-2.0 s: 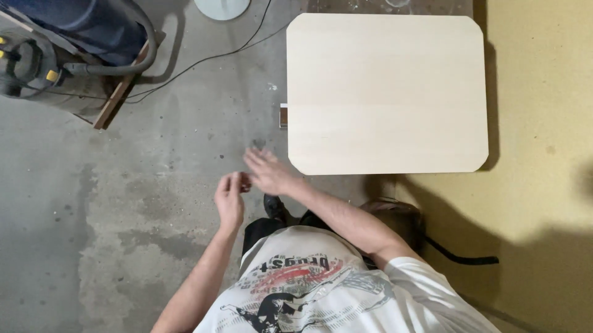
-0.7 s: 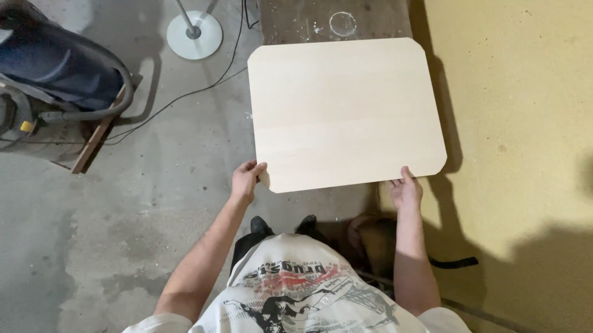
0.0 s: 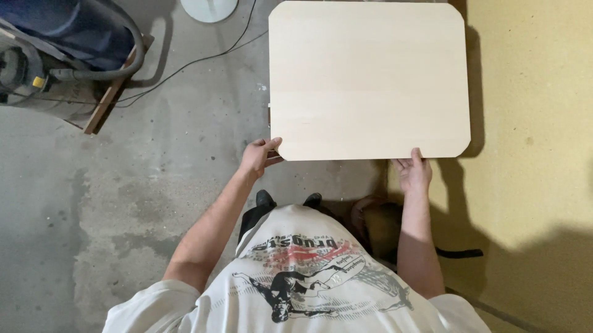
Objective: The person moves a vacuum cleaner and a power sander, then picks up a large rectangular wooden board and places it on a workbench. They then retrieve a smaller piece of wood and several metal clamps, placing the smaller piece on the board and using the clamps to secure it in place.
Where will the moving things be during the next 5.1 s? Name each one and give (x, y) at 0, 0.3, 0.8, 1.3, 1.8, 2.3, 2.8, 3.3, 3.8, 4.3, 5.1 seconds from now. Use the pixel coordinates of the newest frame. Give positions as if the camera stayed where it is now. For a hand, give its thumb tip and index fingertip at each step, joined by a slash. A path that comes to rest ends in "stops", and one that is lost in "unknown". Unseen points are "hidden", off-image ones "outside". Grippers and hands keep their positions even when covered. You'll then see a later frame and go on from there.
left hand: (281, 137)/(277, 143) (279, 138)/(276, 144) (281, 144)/(275, 148) (279, 145)/(275, 150) (279, 146)/(277, 151) (282, 145)/(277, 151) (206, 171)/(212, 176) outside outside outside outside
right hand: (417, 145)/(418, 148) (417, 145)/(418, 147) (412, 146)/(415, 147) (411, 147)/(413, 148) (410, 147)/(413, 148) (413, 146)/(414, 149) (264, 186)/(267, 186) outside outside outside outside

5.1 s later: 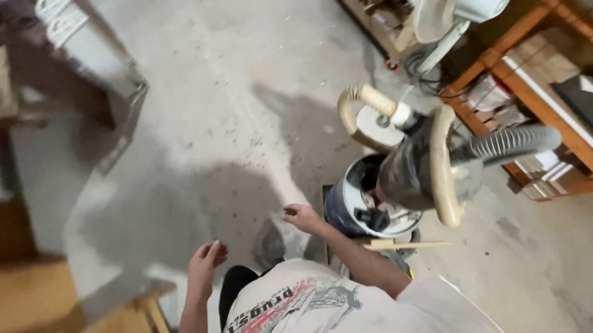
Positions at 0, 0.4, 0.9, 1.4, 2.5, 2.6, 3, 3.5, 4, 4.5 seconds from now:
left hand: (218, 245)/(223, 246) (198, 133)/(202, 139) (231, 3)/(232, 14) outside outside outside outside outside outside outside
right hand: (283, 218)/(285, 211) (265, 136)/(270, 135) (296, 48)/(301, 57) outside outside outside outside outside outside outside

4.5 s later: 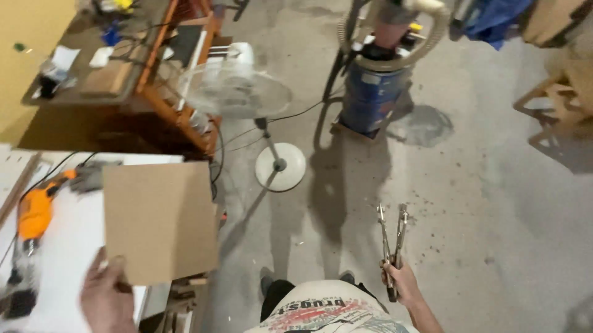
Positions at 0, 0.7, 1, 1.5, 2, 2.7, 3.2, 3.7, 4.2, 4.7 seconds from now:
small brown MDF piece with a rounded corner: (159, 222) (471, 80) (503, 33) outside outside outside outside outside outside outside
pair of metal locking C-clamps: (392, 248) (589, 124) outside outside outside outside outside outside outside outside
left hand: (127, 261)/(116, 247) (448, 91)/(443, 84) (483, 40)/(477, 35) outside outside outside outside outside outside outside
right hand: (384, 262)/(386, 259) (541, 148)/(545, 149) (578, 85)/(585, 85) outside outside outside outside outside outside outside

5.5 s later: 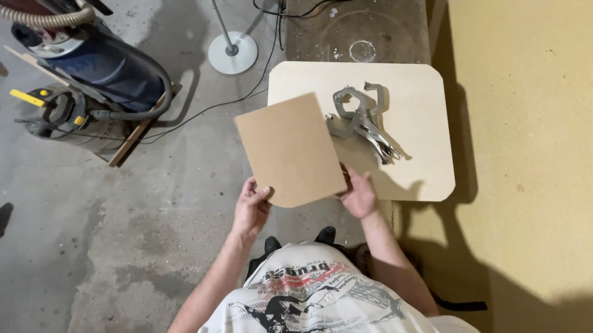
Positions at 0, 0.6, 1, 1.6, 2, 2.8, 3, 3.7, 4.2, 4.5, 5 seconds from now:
small brown MDF piece with a rounded corner: (291, 151) (295, 182) (306, 172) (305, 177) (302, 170) (302, 163) stops
left hand: (266, 188)/(260, 177) (246, 174)/(266, 178) (258, 181)/(261, 186) (276, 184)/(262, 174) (273, 176)/(260, 165) (268, 166)/(262, 157) (267, 165)/(262, 156) (268, 140)/(266, 129) (268, 141)/(267, 130) (267, 140)/(265, 133) (268, 141)/(265, 139)
right hand: (367, 168)/(332, 157) (325, 189)/(333, 181) (340, 168)/(355, 156) (329, 168)/(346, 159) (324, 209)/(341, 175) (329, 199)/(334, 183) (329, 198)/(334, 183) (303, 199)/(305, 189) (291, 196)/(288, 188) stops

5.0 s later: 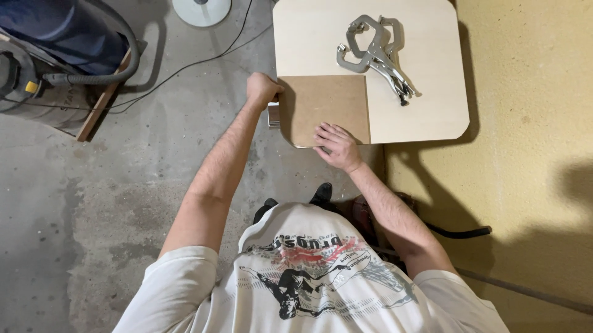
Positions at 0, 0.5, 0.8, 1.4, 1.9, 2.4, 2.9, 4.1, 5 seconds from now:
left hand: (282, 89)/(278, 88) (283, 117)/(279, 114) (284, 116)/(278, 113) (284, 116)/(279, 113) (286, 106)/(280, 105) (287, 108)/(281, 106) (286, 107)/(280, 108) (287, 98)/(283, 96) (289, 109)/(284, 105)

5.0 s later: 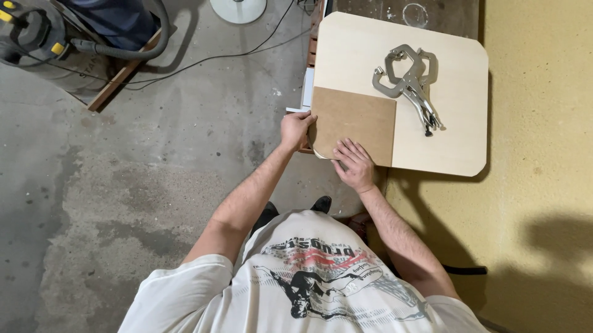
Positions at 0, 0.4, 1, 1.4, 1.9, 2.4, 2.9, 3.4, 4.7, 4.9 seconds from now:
left hand: (316, 117)/(311, 112) (315, 117)/(312, 114) (317, 90)/(315, 86) (318, 91)/(313, 87) (317, 95)/(315, 89) (319, 94)/(309, 94) (315, 112)/(307, 113) (315, 118)/(305, 114) (316, 104)/(309, 100) (317, 105)/(310, 100)
right hand: (332, 159)/(333, 151) (332, 160)/(333, 151) (331, 159)/(333, 150) (332, 159)/(333, 151) (333, 158)/(333, 149) (335, 159)/(333, 149) (334, 160)/(333, 150) (333, 159)/(332, 149) (363, 163)/(363, 158) (372, 164)/(372, 156)

